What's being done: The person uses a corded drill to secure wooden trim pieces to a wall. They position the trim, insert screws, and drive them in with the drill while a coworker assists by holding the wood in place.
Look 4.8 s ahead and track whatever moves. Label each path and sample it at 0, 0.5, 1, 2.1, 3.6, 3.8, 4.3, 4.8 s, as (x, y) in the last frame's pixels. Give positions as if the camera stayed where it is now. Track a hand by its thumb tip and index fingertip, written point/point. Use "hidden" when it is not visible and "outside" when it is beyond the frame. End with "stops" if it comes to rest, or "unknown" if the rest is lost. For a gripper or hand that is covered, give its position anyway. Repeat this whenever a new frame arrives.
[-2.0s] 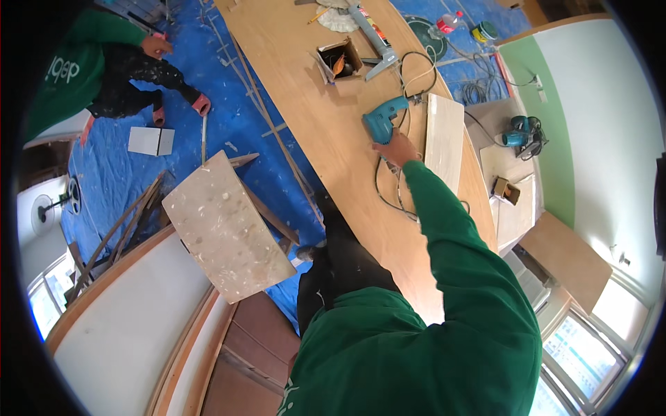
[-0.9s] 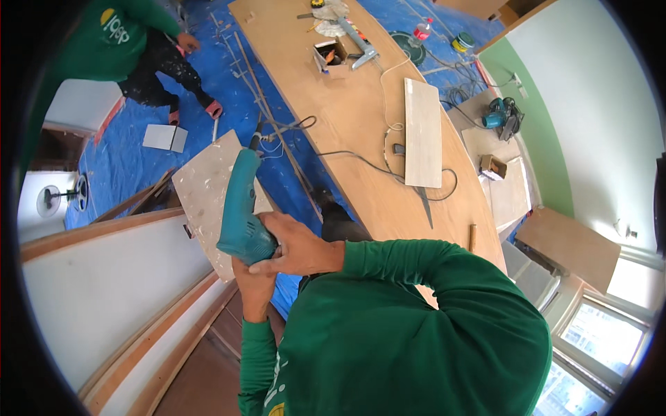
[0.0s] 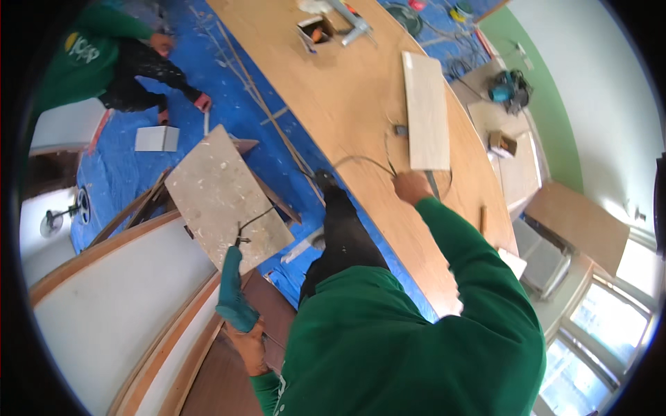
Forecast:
teal corded drill: (233, 297) (238, 289) (253, 305) (189, 135) (371, 123) (365, 108) (354, 79) (354, 79)
orange utility knife: (316, 34) hidden hidden hidden hidden (323, 22) outside outside
left hand: (264, 319)/(242, 304) (269, 308)/(241, 289) (268, 313)/(250, 286) (338, 292)/(343, 291) (321, 45)/(314, 45) (317, 29)/(314, 30) outside outside/(300, 1)
right hand: (395, 178)/(403, 181) (390, 87)/(395, 79) (283, 294)/(246, 276) (221, 134)/(214, 121) (376, 139)/(379, 142) (374, 119)/(384, 121) (323, 44)/(321, 43) (318, 50)/(318, 50)

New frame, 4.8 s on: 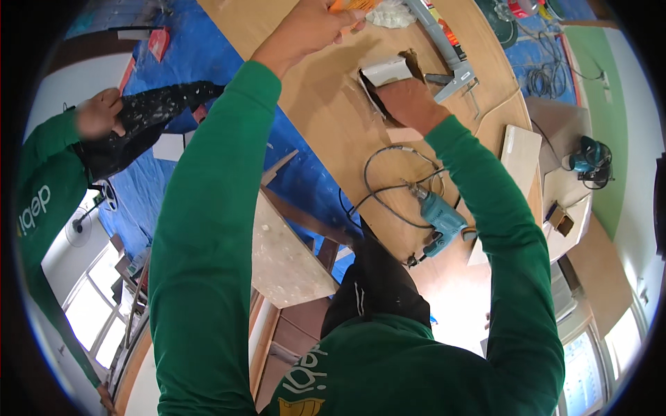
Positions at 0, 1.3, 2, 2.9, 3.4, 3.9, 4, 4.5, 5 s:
teal corded drill: (441, 216) (432, 219) (444, 209) (170, 307) (120, 358) (115, 369) (124, 373) hidden hidden
orange utility knife: (352, 4) (366, 52) (366, 52) hidden hidden hidden hidden hidden hidden
left hand: (361, 17)/(359, 15) (385, 170)/(384, 189) (324, 297)/(324, 305) (364, 379)/(375, 378) (281, 388)/(295, 392) (235, 358)/(251, 358) (235, 356)/(250, 356) (197, 387)/(199, 382) unknown
right hand: (388, 101)/(386, 97) (448, 215)/(452, 206) (448, 222)/(444, 219) (175, 324)/(182, 281) (128, 377)/(123, 346) (125, 382)/(106, 363) (129, 380)/(112, 365) (131, 380)/(117, 357) (126, 397)/(119, 378)

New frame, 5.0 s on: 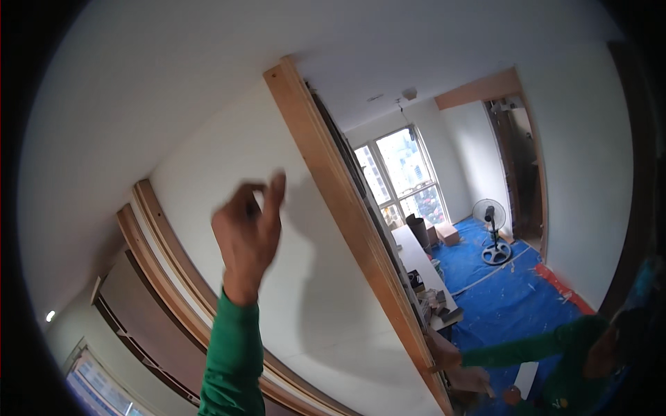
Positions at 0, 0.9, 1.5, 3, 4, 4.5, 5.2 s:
teal corded drill: hidden outside hidden (452, 290) (351, 188) (349, 181) (441, 329)
left hand: (280, 184)/(264, 201) (310, 82)/(287, 96) (313, 85)/(286, 93) (381, 244)/(353, 211) (383, 242)/(362, 209) (381, 242)/(359, 208) (372, 245)/(350, 213)
right hand: outside outside outside (435, 334)/(488, 285) (368, 225)/(357, 168) (366, 218)/(360, 161) (424, 367)/(469, 327)

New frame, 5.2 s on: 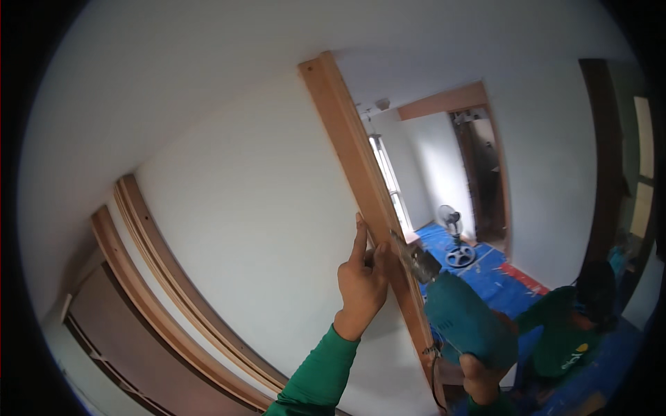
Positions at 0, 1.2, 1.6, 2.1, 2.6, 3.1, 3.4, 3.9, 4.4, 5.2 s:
teal corded drill: (465, 320) (459, 346) (471, 388) (466, 399) (464, 403) (464, 401) (464, 398) (472, 393) (478, 390) (476, 389)
handful of black screws: hidden hidden (399, 415) outside outside outside outside (394, 401) (387, 388) (394, 374)
single black screw: hidden hidden hidden hidden hidden (406, 412) (404, 404) (401, 383) (398, 374) (401, 363)
left hand: (380, 250)/(357, 219) (368, 289)/(364, 282) (392, 403)/(405, 406) (393, 410)/(402, 408) (395, 414)/(403, 412) (402, 410)/(413, 412) (397, 404)/(409, 408) (395, 386)/(407, 382) (388, 374)/(396, 370) (387, 356)/(399, 362)
right hand: (457, 358)/(489, 314) (460, 375)/(468, 348) (484, 405)/(488, 377) (472, 413)/(482, 388) (472, 415)/(482, 391) (474, 415)/(478, 391) (474, 413)/(479, 387) (483, 411)/(485, 384) (490, 406)/(494, 380) (489, 407)/(488, 385)

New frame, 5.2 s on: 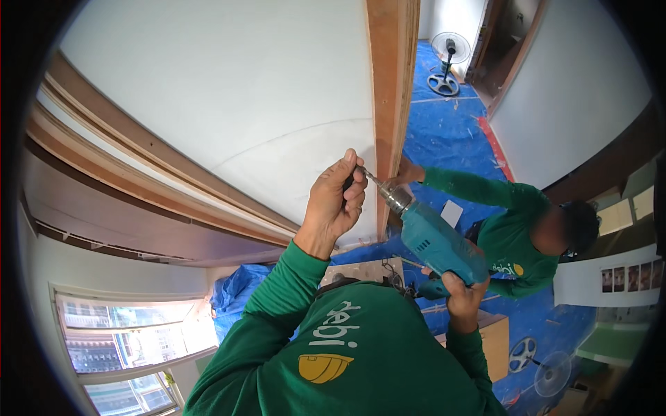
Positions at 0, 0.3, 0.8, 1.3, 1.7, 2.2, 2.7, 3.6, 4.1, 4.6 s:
teal corded drill: (439, 244) (436, 247) (433, 246) (414, 244) (408, 231) (442, 206) (573, 41) hidden hidden hidden
single black screw: (360, 168) (360, 169) (358, 168) (334, 144) (316, 95) outside hidden hidden hidden hidden
left hand: (345, 154)/(359, 166) (344, 152)/(357, 162) (344, 153)/(356, 163) (330, 132)/(343, 146) (312, 96)/(337, 108) (355, 12)/(397, 29) unknown
right hand: (446, 278)/(453, 247) (445, 280)/(455, 249) (439, 277)/(446, 246) (408, 267)/(431, 251) (401, 277)/(437, 228) (408, 262)/(476, 209) (505, 127)/(624, 78) unknown

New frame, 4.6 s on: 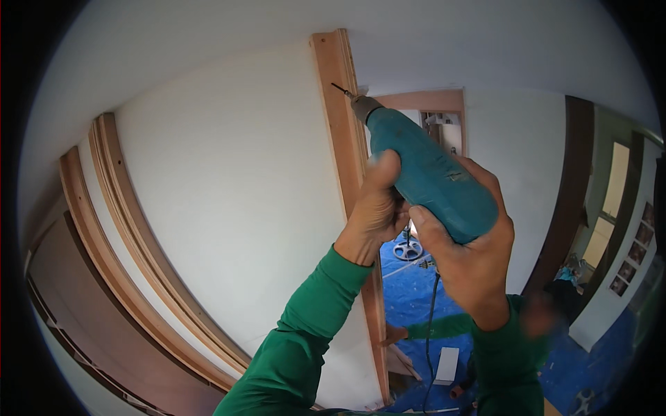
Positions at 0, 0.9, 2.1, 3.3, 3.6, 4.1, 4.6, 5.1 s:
teal corded drill: (427, 173) (422, 168) (430, 168) (434, 157) (453, 150) (454, 150) (434, 137) (402, 125)
single black screw: (338, 87) (329, 86) (316, 94) stops
left hand: (379, 154)/(422, 151) (378, 155)/(419, 155) (366, 225)/(340, 196) (366, 229)/(347, 193) (367, 229)/(345, 195) (366, 232)/(345, 196) (367, 228)/(348, 192) (357, 222)/(345, 193)
right hand: (417, 214)/(451, 162) (416, 211)/(448, 158) (427, 214)/(465, 155) (446, 203)/(456, 135) (457, 208)/(487, 134) (461, 205)/(482, 131) (451, 183)/(453, 114) (424, 165)/(418, 97)

